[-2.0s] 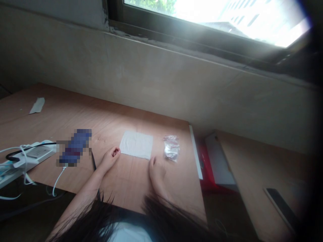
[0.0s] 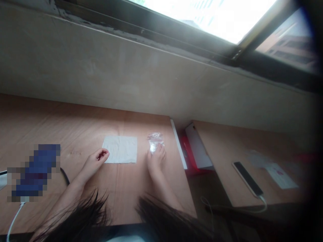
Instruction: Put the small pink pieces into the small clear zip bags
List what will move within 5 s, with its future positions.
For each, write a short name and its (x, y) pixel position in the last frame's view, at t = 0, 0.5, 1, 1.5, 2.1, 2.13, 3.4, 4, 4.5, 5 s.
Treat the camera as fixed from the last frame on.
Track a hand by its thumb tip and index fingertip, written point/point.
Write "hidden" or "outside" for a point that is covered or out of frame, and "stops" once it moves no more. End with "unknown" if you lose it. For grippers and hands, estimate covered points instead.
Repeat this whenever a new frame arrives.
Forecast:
small clear zip bag: (155, 143) (154, 144) (137, 146) (124, 155) (119, 161) (119, 161) (116, 156) (111, 151) stops
left hand: (109, 154)/(109, 155) (120, 149)/(120, 151) (127, 144)/(130, 138) (119, 154)/(119, 157) (120, 157)/(120, 160) (120, 158)/(121, 160) (109, 148)/(113, 151) (103, 152)/(105, 154) (102, 154)/(101, 154) (103, 151)/(101, 154)
right hand: (152, 150)/(158, 144) (156, 138)/(154, 140) (144, 145)/(139, 147) (123, 154)/(124, 156) (118, 153)/(119, 159) (118, 152)/(119, 159) (119, 152)/(116, 154) (119, 152)/(120, 155) (121, 155)/(120, 157) (121, 156)/(121, 158)

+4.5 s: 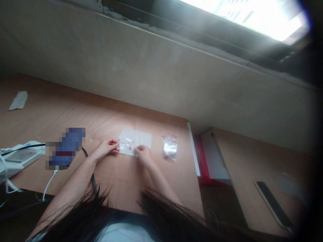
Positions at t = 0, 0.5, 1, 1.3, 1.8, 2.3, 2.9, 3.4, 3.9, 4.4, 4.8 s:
small clear zip bag: (126, 145) (127, 144) (128, 143) (128, 144) (129, 145) (130, 145) (137, 146) (137, 156) (139, 144) stops
left hand: (121, 144)/(119, 145) (122, 142)/(119, 144) (125, 138)/(123, 142) (127, 139)/(123, 143) (130, 140)/(126, 144) (132, 140)/(127, 142) (128, 150)/(130, 147) (136, 148)/(134, 151) (137, 137)/(135, 139) (140, 137)/(139, 139) (144, 138)/(142, 142)
right hand: (136, 149)/(135, 151) (136, 150)/(135, 151) (137, 150)/(135, 151) (136, 149)/(135, 152) (135, 148)/(135, 152) (135, 146)/(135, 152) (148, 144)/(147, 144) (146, 149)/(145, 149) (147, 138)/(146, 141) (145, 137)/(145, 140) (143, 138)/(143, 141)

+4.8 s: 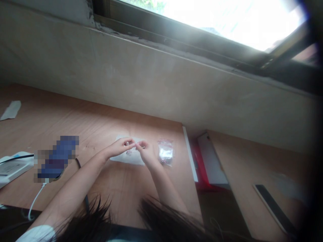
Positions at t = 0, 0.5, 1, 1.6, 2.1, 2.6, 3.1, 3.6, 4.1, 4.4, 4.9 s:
small clear zip bag: (133, 153) (133, 153) (133, 152) (133, 143) (134, 130) stops
small clear zip bag: (166, 153) (166, 153) (166, 153) (166, 153) (166, 153) (166, 153) (166, 150) (136, 159) (135, 160) (132, 161) (125, 166)
left hand: (136, 145)/(135, 148) (132, 143)/(129, 147) (130, 144)/(129, 147) (120, 144)/(123, 143) (117, 157)/(123, 151) (116, 159)/(122, 153) (115, 156)/(121, 152) (132, 155)/(135, 157) (133, 161)/(136, 161) (132, 161)/(133, 162) (129, 161)/(126, 167)
right hand: (136, 144)/(137, 147) (139, 144)/(140, 149) (140, 144)/(140, 150) (134, 144)/(134, 146) (141, 138)/(141, 134) (141, 157)/(140, 151) (164, 156)/(161, 155) (140, 154)/(137, 154) (141, 153)/(139, 150) (135, 157)/(136, 162) (130, 160)/(127, 165)

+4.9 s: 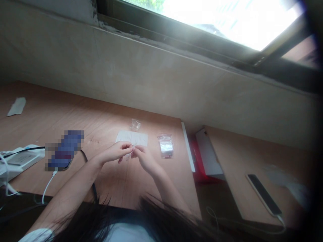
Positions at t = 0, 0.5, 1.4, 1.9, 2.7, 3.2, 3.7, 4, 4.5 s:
small clear zip bag: (130, 154) (130, 149) (128, 142) (122, 143) stops
left hand: (134, 150)/(130, 155) (129, 142)/(126, 146) (125, 137)/(125, 140) (119, 140)/(115, 144) (119, 138)/(116, 142) stops
right hand: (134, 150)/(132, 154) (136, 145)/(136, 150) (134, 141)/(131, 141) (132, 143)/(133, 144) (130, 146)/(131, 148) (151, 136)/(150, 133) (148, 137)/(145, 137) (147, 136)/(145, 136) (154, 146)/(151, 146)

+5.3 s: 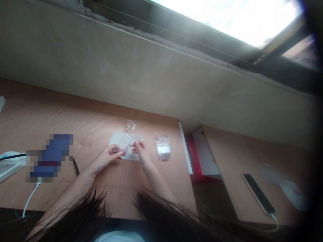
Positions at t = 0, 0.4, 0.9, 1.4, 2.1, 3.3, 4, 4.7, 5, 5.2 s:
small clear zip bag: (127, 147) (127, 156) (128, 157) (129, 160) (129, 144) (128, 124) (128, 127) stops
small clear zip bag: (163, 147) (163, 147) (163, 147) (163, 147) (163, 147) (163, 147) (163, 145) (164, 151) (139, 152) (133, 151)
left hand: (123, 153)/(124, 153) (125, 144)/(125, 148) (128, 145)/(126, 149) (132, 147)/(130, 152) (120, 137)/(122, 140) (114, 146)/(116, 147) (115, 146)/(116, 147) (115, 147)/(115, 147) (134, 150)/(137, 147) (133, 153)/(134, 151)
right hand: (136, 141)/(135, 145) (137, 146)/(137, 149) (136, 148)/(136, 150) (133, 146)/(133, 149) (134, 142)/(133, 145) (127, 125)/(129, 123) (168, 151)/(165, 149) (174, 151)/(171, 149) (149, 149)/(146, 149) (141, 147)/(138, 146)

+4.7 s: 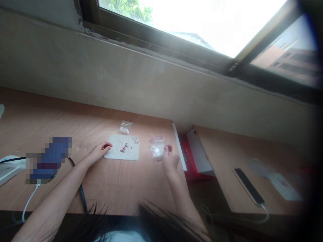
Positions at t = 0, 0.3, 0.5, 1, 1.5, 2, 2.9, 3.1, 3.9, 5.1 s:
small clear zip bag: (158, 149) (135, 150) (129, 149) (123, 152) (122, 152) (121, 152) (122, 153) (122, 154) (126, 151) (113, 149)
left hand: (112, 146)/(113, 147) (129, 147)/(132, 145) (129, 149)/(130, 149) (127, 148)/(122, 151) (127, 149)/(124, 152) (126, 150)/(124, 153) (126, 150)/(121, 154) (127, 152)/(122, 155) (123, 152)/(119, 155) (108, 146)/(107, 149)
right hand: (166, 148)/(164, 146) (143, 146)/(141, 146) (136, 145)/(134, 145) (128, 144)/(131, 151) (125, 146)/(125, 152) (125, 145)/(124, 151) (125, 149)/(124, 152) (124, 151)/(123, 153) (127, 154)/(126, 157) (122, 149)/(122, 150)

